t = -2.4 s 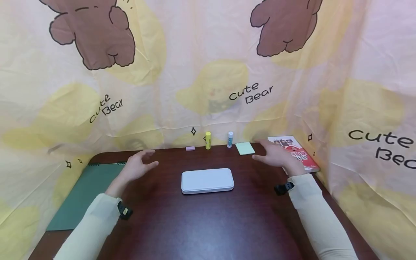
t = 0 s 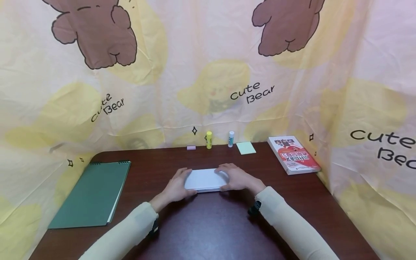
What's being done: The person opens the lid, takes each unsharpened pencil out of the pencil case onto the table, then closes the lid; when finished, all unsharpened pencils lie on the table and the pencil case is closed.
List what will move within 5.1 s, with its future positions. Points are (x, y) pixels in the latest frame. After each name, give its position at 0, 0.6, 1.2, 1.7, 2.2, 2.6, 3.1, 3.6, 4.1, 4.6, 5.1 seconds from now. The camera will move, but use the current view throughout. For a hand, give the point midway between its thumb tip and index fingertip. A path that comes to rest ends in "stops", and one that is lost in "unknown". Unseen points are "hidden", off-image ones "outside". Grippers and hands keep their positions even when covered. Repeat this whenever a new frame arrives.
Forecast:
left hand: (198, 180) (199, 180) (199, 180) (200, 180) (200, 181) (198, 179) (192, 179) (190, 182) (192, 182) (193, 178) (192, 176)
right hand: (221, 181) (218, 181) (217, 182) (217, 182) (218, 181) (218, 179) (219, 176) (219, 172) (222, 163) (231, 159) (235, 161)

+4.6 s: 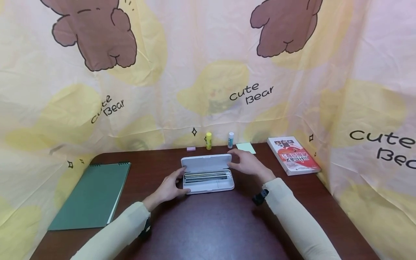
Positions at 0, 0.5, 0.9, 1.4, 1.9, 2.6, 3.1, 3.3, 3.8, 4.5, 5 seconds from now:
black pencil: hidden hidden hidden hidden hidden hidden hidden hidden (205, 170) (225, 165) (241, 163)
right hand: (231, 159) (235, 162) (234, 165) (228, 172) (225, 175) (226, 176) (226, 177) (226, 178) (227, 175) (245, 166) (260, 163)

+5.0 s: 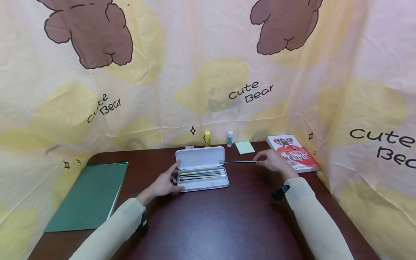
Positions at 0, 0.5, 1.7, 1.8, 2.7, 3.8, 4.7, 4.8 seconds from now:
black pencil: (240, 162) (249, 167) (244, 170) stops
right hand: (259, 162) (265, 165) (254, 163) (250, 163) (223, 173) (219, 177) (225, 174) (226, 173)

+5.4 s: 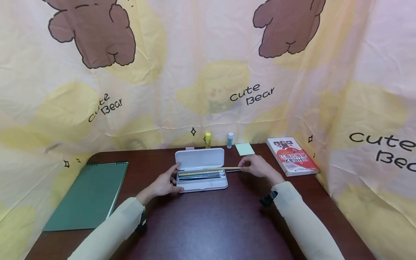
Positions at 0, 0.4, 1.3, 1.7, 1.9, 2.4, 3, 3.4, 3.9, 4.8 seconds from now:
yellow pencil: (223, 168) (245, 167) (250, 173) (249, 172) (249, 172) (256, 172) stops
right hand: (244, 169) (261, 168) (266, 172) (266, 171) (264, 170) (251, 167) (231, 171) (223, 176) (220, 178) (220, 178)

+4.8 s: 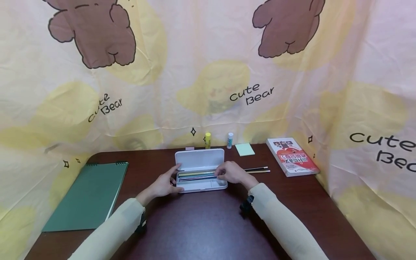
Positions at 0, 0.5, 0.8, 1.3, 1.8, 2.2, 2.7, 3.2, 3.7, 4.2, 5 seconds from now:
dark blue pencil: (200, 177) (206, 173) (215, 171) (237, 169) (248, 171) (248, 174) stops
right hand: (220, 178) (227, 174) (237, 172) (255, 170) (266, 172) (267, 174) (266, 174) (256, 170) (240, 169) (225, 172) (219, 177)

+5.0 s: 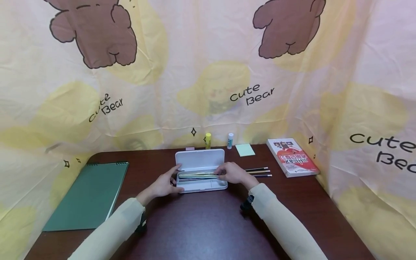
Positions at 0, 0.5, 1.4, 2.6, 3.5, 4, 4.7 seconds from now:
light blue pencil: hidden hidden hidden (217, 169) (247, 172) (250, 179) (249, 179)
right hand: (219, 177) (219, 179) (219, 179) (237, 170) (266, 172) (268, 177) (265, 174)

